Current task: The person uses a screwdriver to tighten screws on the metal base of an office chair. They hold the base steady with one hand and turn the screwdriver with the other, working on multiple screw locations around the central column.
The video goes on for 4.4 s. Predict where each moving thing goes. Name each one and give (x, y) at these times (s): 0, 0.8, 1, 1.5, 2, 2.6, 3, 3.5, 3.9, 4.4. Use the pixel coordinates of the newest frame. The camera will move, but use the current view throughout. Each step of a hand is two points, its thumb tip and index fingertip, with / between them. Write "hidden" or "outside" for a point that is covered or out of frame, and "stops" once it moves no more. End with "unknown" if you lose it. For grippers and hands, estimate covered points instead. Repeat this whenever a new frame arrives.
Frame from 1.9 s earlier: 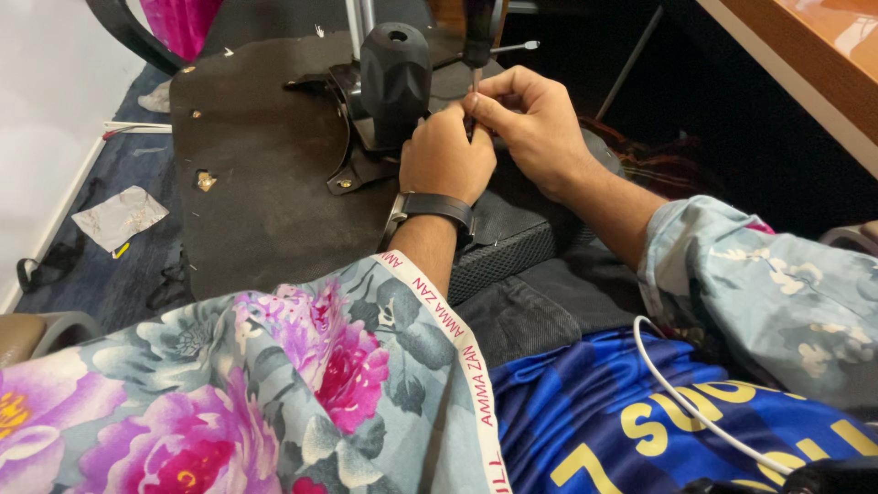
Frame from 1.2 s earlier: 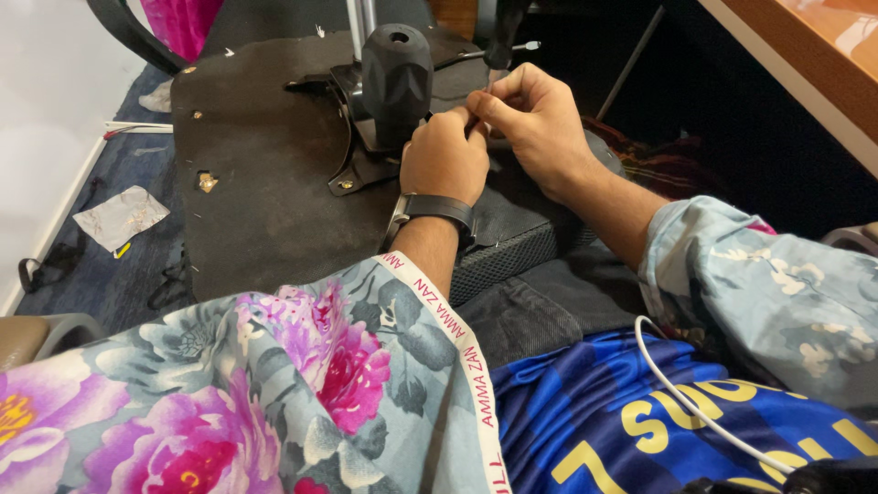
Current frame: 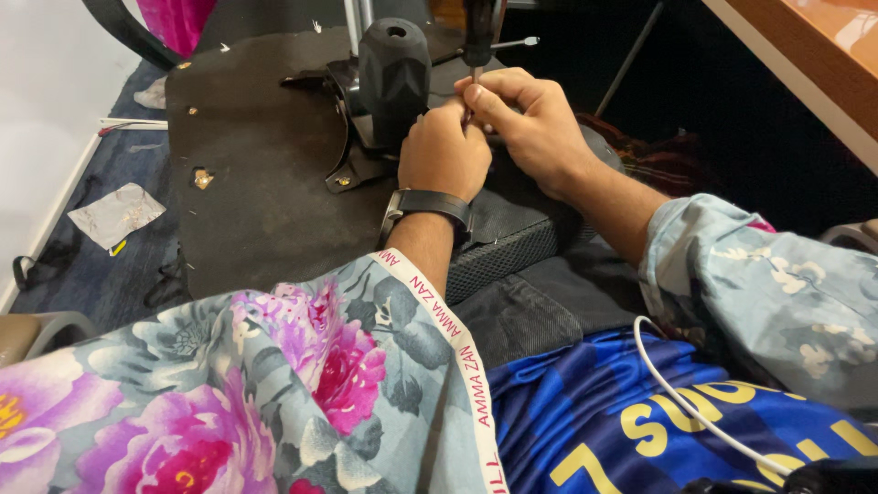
right hand: (472, 93)/(458, 94) (477, 86)/(466, 91) (475, 90)/(479, 88) (476, 93)/(471, 83) (482, 89)/(474, 73) (477, 89)/(479, 84) (476, 92)/(472, 76) (477, 85)/(462, 87) (475, 90)/(467, 89) (472, 91)/(470, 95)

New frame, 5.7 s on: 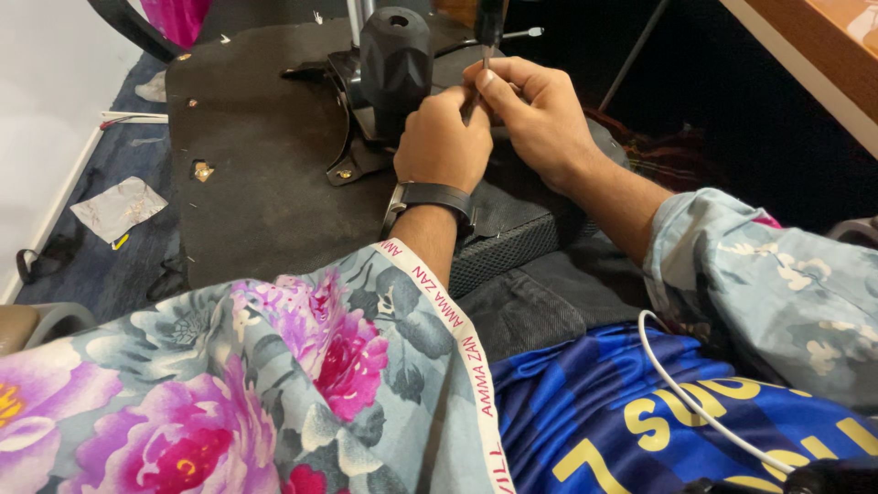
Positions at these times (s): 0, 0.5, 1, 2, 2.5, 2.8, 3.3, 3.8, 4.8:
black-handled screwdriver: (487, 40) (497, 38) (498, 38) (496, 37) (489, 40) (501, 43) (479, 40) (459, 62) (499, 46)
left hand: (482, 102)/(477, 102) (481, 111)/(474, 111) (480, 105)/(475, 104) (482, 114)/(472, 109) (485, 107)/(476, 106) (486, 109)/(470, 104) (480, 109)/(475, 102) (480, 115)/(465, 121) (478, 106)/(469, 105)
right hand: (481, 79)/(465, 78) (480, 80)/(471, 78) (481, 82)/(470, 68) (487, 74)/(479, 71) (482, 79)/(467, 74) (481, 78)/(475, 79) (482, 79)/(478, 71) (467, 92)/(457, 74) (489, 74)/(491, 73)

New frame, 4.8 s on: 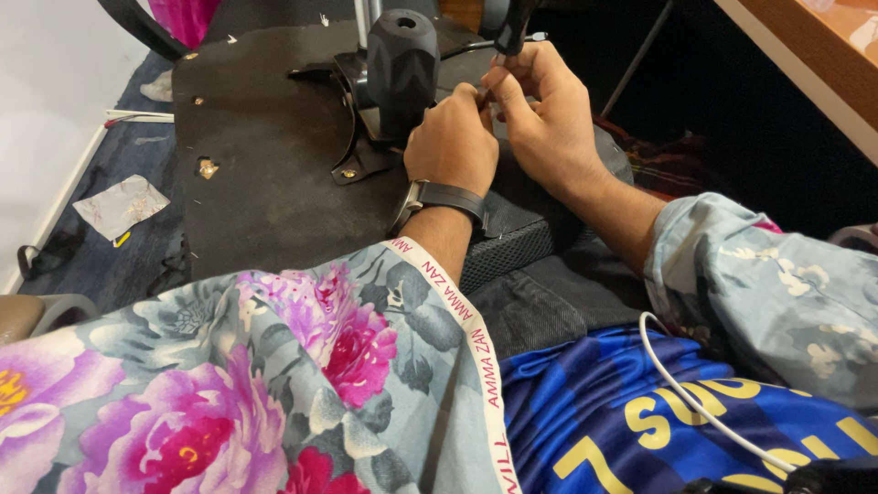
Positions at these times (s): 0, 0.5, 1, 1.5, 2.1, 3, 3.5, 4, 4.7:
right hand: (497, 74)/(500, 73) (493, 75)/(496, 69) (499, 70)/(491, 68) (489, 80)/(494, 78) (498, 73)/(484, 62) (489, 81)/(494, 77) (495, 78)/(488, 64) (499, 80)/(501, 71) (498, 75)/(501, 90)

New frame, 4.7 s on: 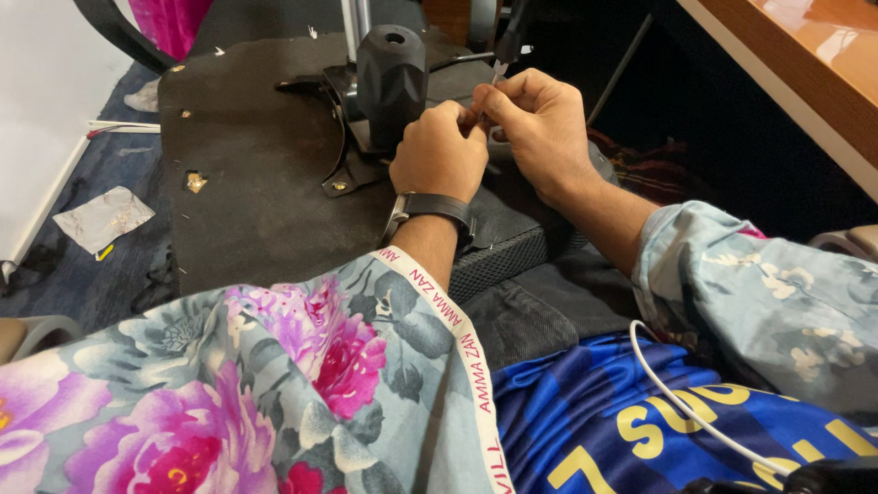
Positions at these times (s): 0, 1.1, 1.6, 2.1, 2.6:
black-handled screwdriver: (506, 54) (492, 51) (496, 52) (481, 49) (495, 57)
right hand: (484, 88)/(487, 102) (473, 96)/(468, 78) (479, 93)/(474, 89) (475, 91)/(457, 84) (473, 96)/(484, 103)

